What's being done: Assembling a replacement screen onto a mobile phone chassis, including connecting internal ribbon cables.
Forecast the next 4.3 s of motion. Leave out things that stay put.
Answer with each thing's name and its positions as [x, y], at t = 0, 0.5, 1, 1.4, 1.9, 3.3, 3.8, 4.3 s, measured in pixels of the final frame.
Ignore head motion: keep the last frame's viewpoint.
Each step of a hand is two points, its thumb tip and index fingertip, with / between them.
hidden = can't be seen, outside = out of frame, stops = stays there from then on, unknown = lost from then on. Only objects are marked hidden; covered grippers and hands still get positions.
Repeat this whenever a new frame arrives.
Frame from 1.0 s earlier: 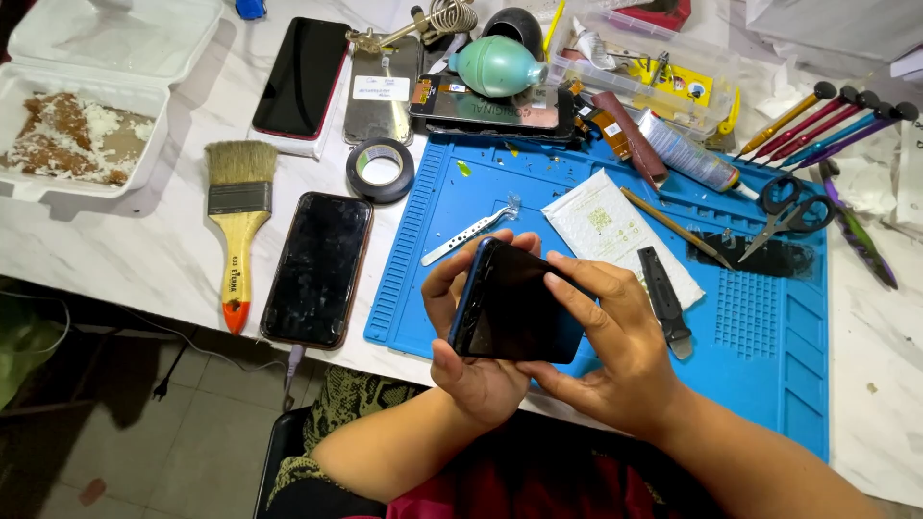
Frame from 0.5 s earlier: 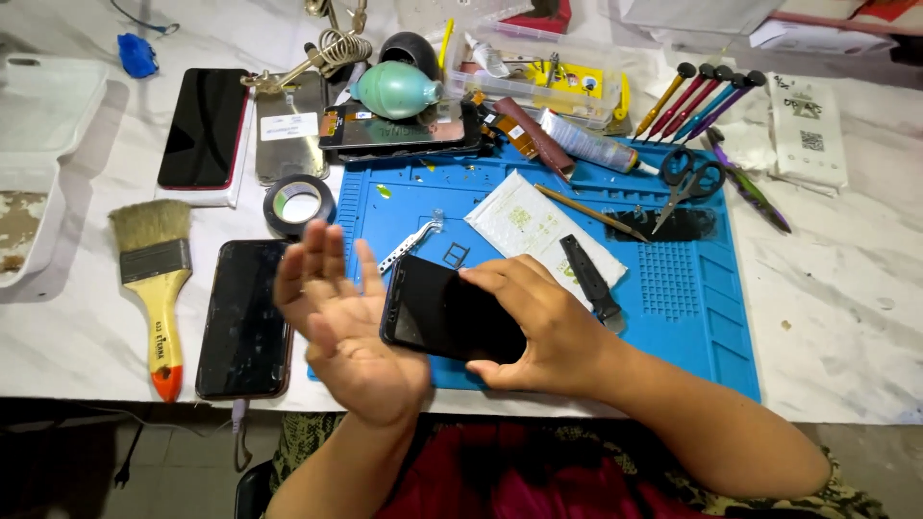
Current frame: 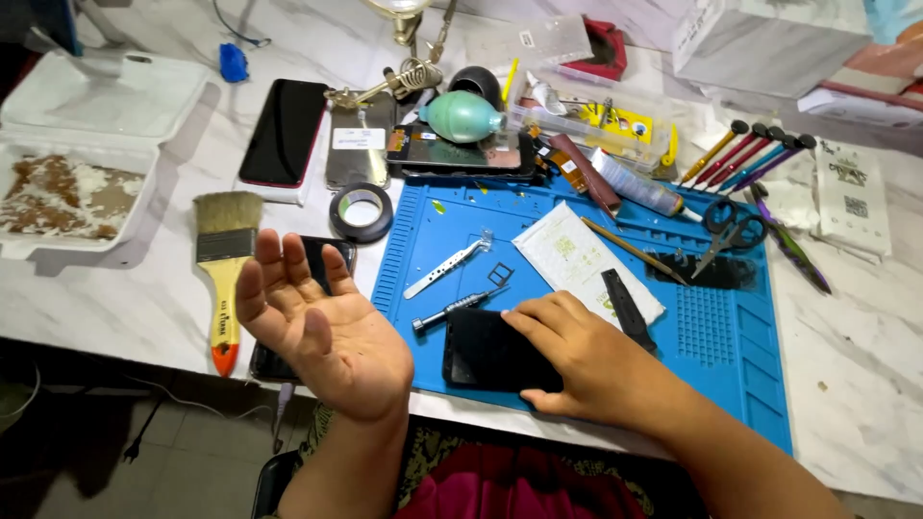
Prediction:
black phone with dark blue frame: [502, 350] [495, 353] [519, 357] [522, 361] [520, 355] [493, 354] [538, 366] [616, 374]
left hand: [316, 313]/[256, 271] [431, 299]/[429, 254] [547, 341]/[560, 301] [558, 343]/[569, 302] [557, 345]/[577, 300] [468, 305]/[475, 272] [475, 333]/[469, 273] [543, 415]/[544, 290]
right hand: [522, 395]/[504, 314] [520, 394]/[496, 317] [523, 385]/[503, 324] [528, 387]/[505, 318] [515, 389]/[503, 318] [500, 392]/[487, 308] [535, 401]/[546, 309] [593, 407]/[631, 312]

